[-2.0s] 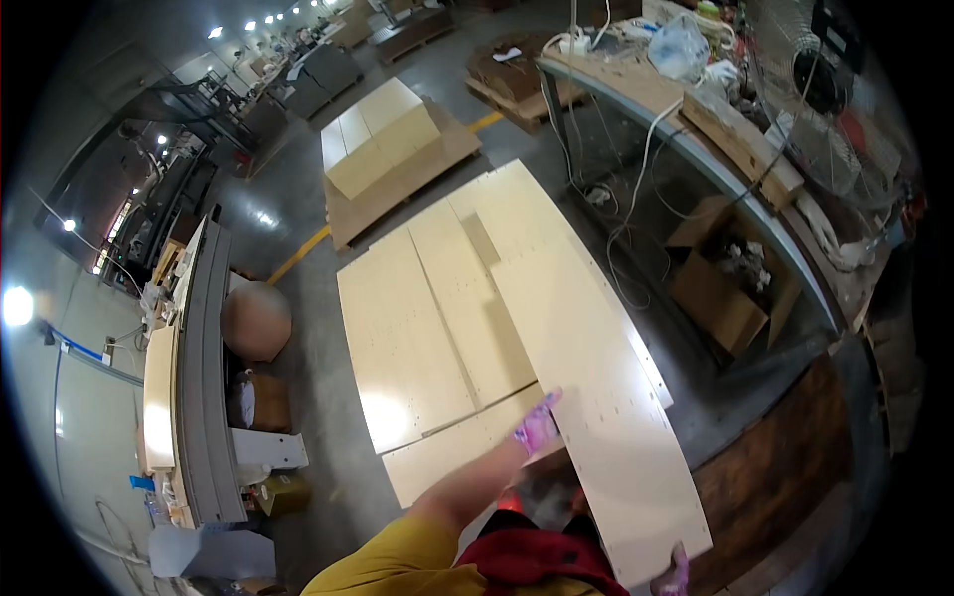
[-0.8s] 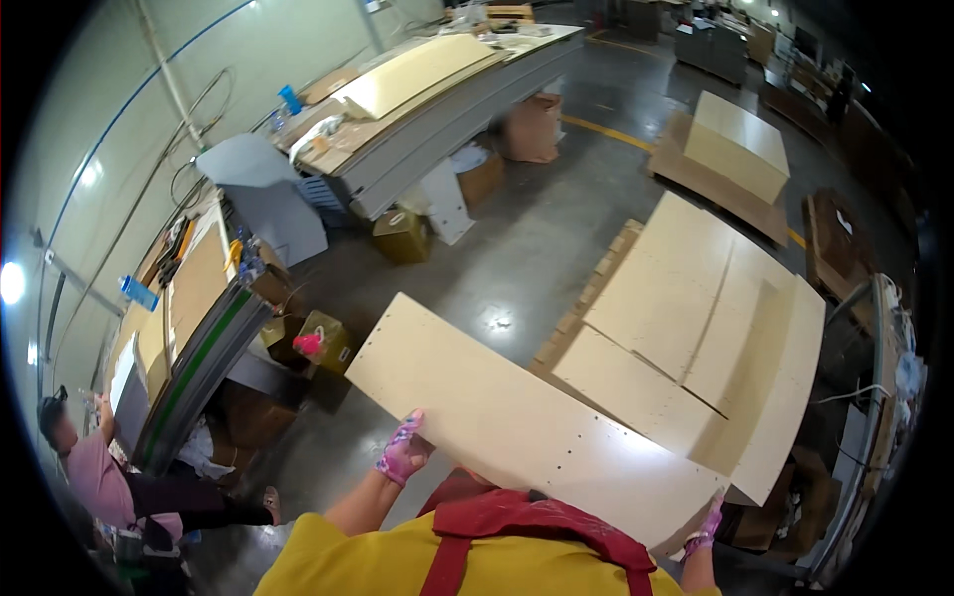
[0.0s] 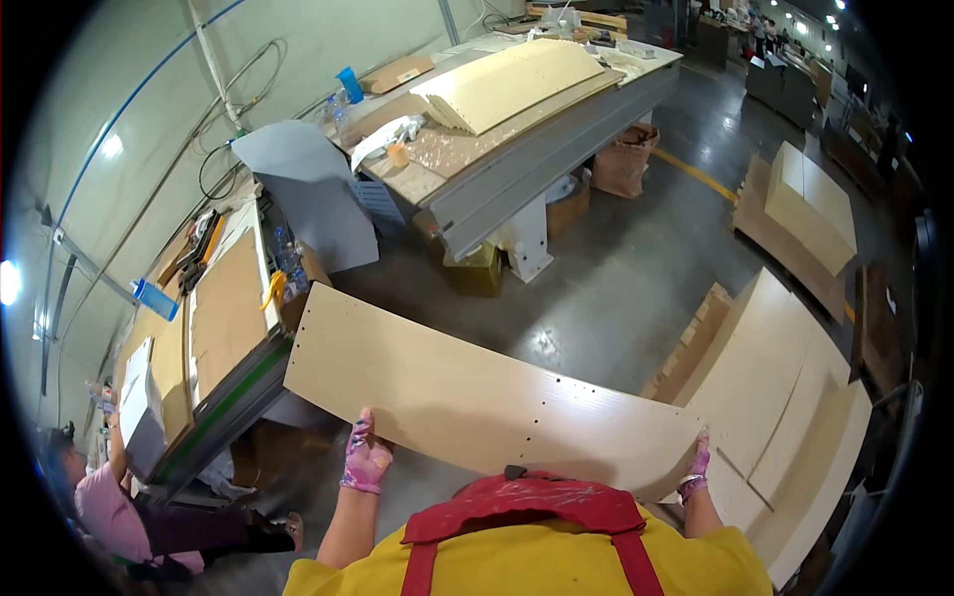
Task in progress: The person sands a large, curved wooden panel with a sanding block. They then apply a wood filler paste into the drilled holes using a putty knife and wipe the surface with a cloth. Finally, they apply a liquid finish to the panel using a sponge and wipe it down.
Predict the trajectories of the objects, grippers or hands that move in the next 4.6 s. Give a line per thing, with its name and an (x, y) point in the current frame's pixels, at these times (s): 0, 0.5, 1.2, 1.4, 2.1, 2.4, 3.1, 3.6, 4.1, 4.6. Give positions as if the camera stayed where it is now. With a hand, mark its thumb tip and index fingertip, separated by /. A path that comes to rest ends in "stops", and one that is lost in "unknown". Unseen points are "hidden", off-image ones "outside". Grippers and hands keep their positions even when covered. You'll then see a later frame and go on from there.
bunch of light wooden panels with drilled holes: (499, 405) (557, 271) (576, 148) (569, 122) (549, 85) (535, 95) (531, 98) (537, 110) (526, 96) (532, 84)
left hand: (365, 414)/(373, 403) (445, 268)/(451, 264) (515, 145)/(518, 142) (520, 126)/(525, 128) (502, 108)/(529, 117) (498, 118)/(519, 130) (535, 108)/(531, 105) (547, 115)/(547, 112) (531, 105)/(525, 95) (530, 96)/(529, 87)
right hand: (707, 432)/(688, 430) (751, 326)/(734, 327) (746, 186)/(733, 194) (723, 99)/(719, 108) (619, 39)/(614, 41) (587, 63)/(588, 61) (575, 102)/(561, 94) (578, 109)/(567, 106) (559, 102)/(547, 97) (574, 77)/(574, 63)

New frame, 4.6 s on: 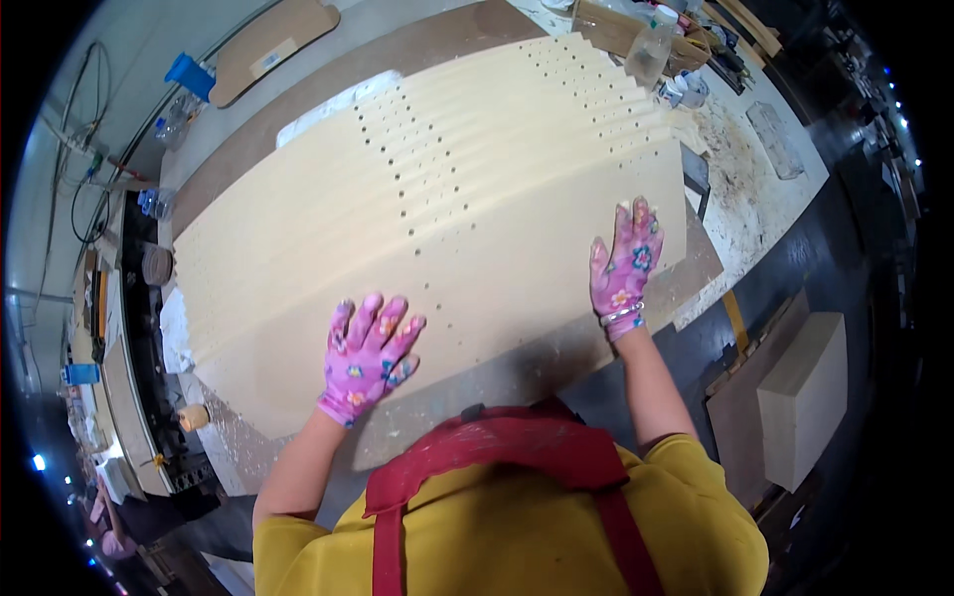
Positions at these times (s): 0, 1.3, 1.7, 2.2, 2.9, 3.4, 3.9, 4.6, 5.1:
bunch of light wooden panels with drilled holes: (440, 291) (396, 310) (413, 318) (445, 305) (473, 267) (498, 250) (479, 269) (462, 276) (469, 276)
gray sanding block: (695, 167) (695, 167) (695, 167) (695, 167) (695, 167) (695, 167) (690, 160) (702, 109) (692, 113)
left hand: (409, 355)/(416, 321) (172, 328)/(205, 302) (189, 349)/(211, 328) (193, 370)/(193, 358) (352, 325)/(340, 271) (317, 262)/(298, 231) (304, 273)/(299, 246) (316, 265)/(306, 244) (315, 268)/(308, 245)
right hand: (595, 243)/(621, 204) (684, 112)/(669, 110) (688, 125)/(673, 127) (635, 95)/(634, 115) (633, 87)/(633, 97) (641, 98)/(640, 97) (698, 162)/(699, 132) (688, 120)/(701, 86) (690, 117)/(692, 98)

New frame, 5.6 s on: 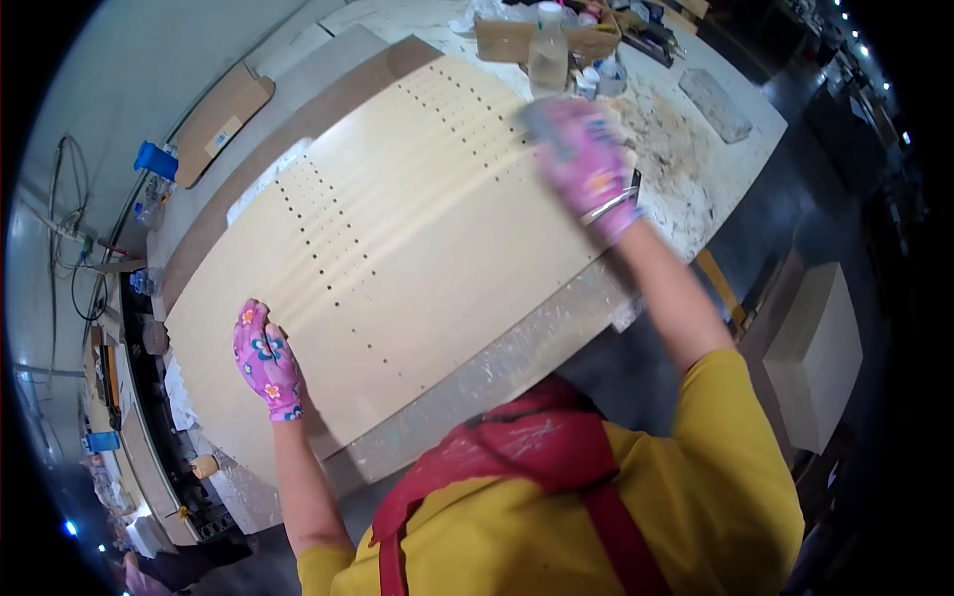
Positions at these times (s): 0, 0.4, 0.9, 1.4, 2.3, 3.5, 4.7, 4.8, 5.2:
bunch of light wooden panels with drilled holes: (402, 313) (396, 312) (392, 307) (393, 307) (385, 336) (415, 322) (407, 327) stops
gray sanding block: (546, 131) (606, 139) (564, 154) (599, 153) (406, 221) (218, 429) (283, 327) (310, 307) (402, 236)
left hand: (269, 329)/(263, 310) (266, 330)/(260, 311) (264, 327)/(260, 309) (267, 327)/(260, 311) (277, 405)/(236, 391) (248, 437)/(249, 413) (278, 432)/(234, 416) (292, 421)/(255, 396) (323, 406)/(300, 377)
right hand: (541, 148)/(537, 116) (586, 149)/(602, 114) (563, 159)/(584, 126) (577, 173)/(600, 134) (404, 240)/(389, 203) (228, 442)/(205, 439) (297, 358)/(274, 324) (321, 334)/(299, 301) (410, 253)/(398, 211)

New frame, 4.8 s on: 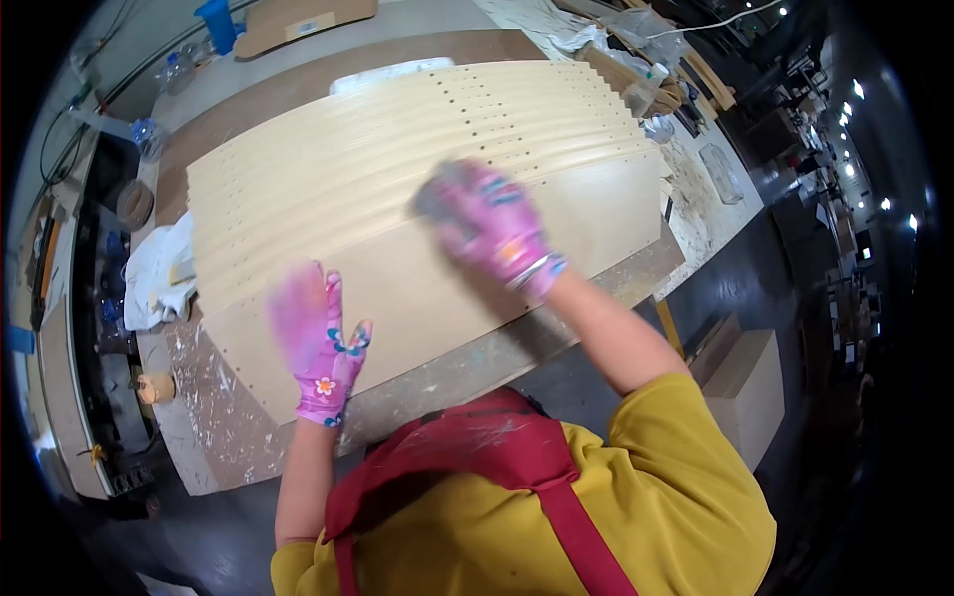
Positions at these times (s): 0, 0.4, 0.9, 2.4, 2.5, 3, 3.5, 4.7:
gray sanding block: (440, 197) (543, 173) (613, 134) (233, 218) (189, 249) (247, 217) (362, 160) (578, 114)
left hand: (354, 324)/(319, 277) (402, 313)/(391, 270) (407, 320)/(398, 282) (430, 305)/(438, 268) (435, 304)/(441, 270) (427, 300)/(433, 264) (415, 312)/(420, 270) (408, 334)/(411, 299)
right hand: (450, 226)/(445, 183) (552, 188)/(552, 153) (615, 155)/(609, 126) (249, 233)/(229, 209) (206, 262)/(179, 242) (269, 229)/(240, 207) (369, 180)/(361, 145) (583, 131)/(575, 104)

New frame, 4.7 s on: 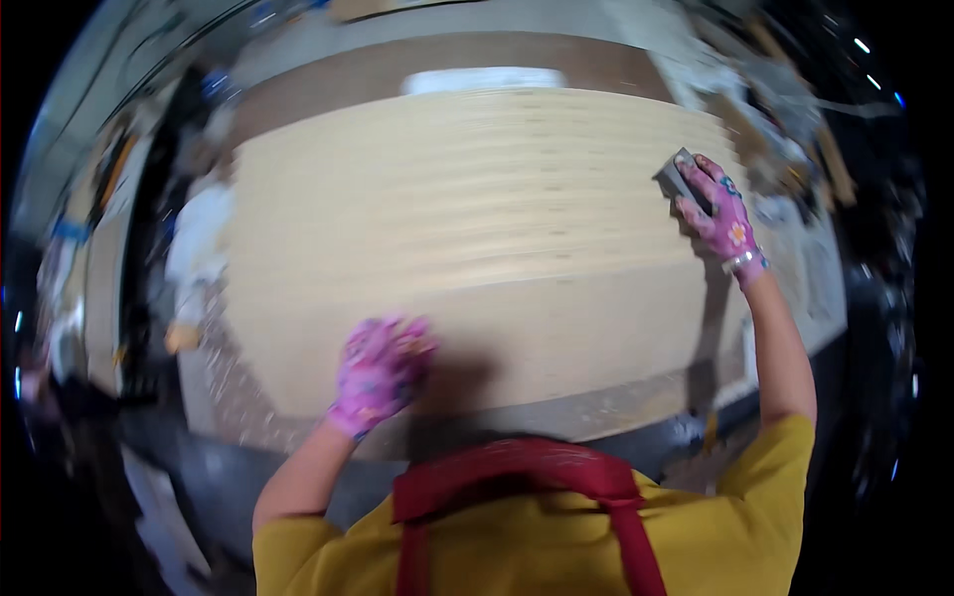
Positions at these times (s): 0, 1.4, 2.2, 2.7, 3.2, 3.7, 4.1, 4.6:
gray sanding block: (680, 179) (227, 214) (715, 149) (765, 178) (609, 136) (353, 129) (237, 163) (296, 133)
left hand: (419, 374)/(431, 344) (430, 373)/(441, 332) (419, 372)/(428, 343) (405, 368)/(407, 342) (426, 367)/(435, 346) (426, 363)/(448, 330) (436, 369)/(456, 341) (426, 369)/(447, 336)
right hand: (680, 203)/(680, 164) (235, 236)/(227, 208) (710, 159)/(719, 142) (763, 180)/(772, 162) (616, 165)/(606, 125) (367, 153)/(354, 117) (241, 183)/(237, 158) (304, 145)/(297, 116)

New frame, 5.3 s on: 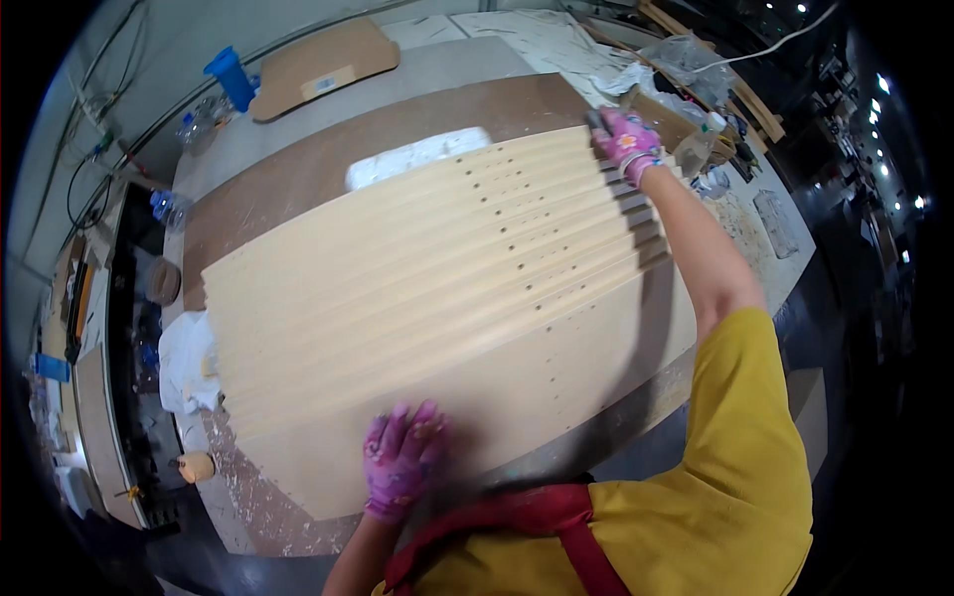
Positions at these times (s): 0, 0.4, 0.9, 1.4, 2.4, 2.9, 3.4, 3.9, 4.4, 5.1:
gray sanding block: (599, 124) (644, 119) (655, 128) (670, 148) (719, 225) (725, 260) (699, 281) (725, 255) (347, 460) (305, 495)
left hand: (437, 450)/(435, 425) (425, 448)/(415, 425) (421, 446)/(408, 431) (422, 444)/(402, 423) (524, 411)/(531, 383) (521, 415)/(530, 387) (516, 413)/(524, 384) (527, 418)/(531, 385) (498, 426)/(493, 396) (472, 429)/(460, 397)
right hand: (594, 134)/(594, 114) (635, 120)/(638, 107) (655, 134)/(657, 119) (661, 163)/(658, 138) (719, 231)/(726, 206) (731, 262)/(738, 244) (690, 286)/(713, 263) (713, 264)/(734, 244) (383, 464)/(322, 460) (319, 489)/(291, 500)

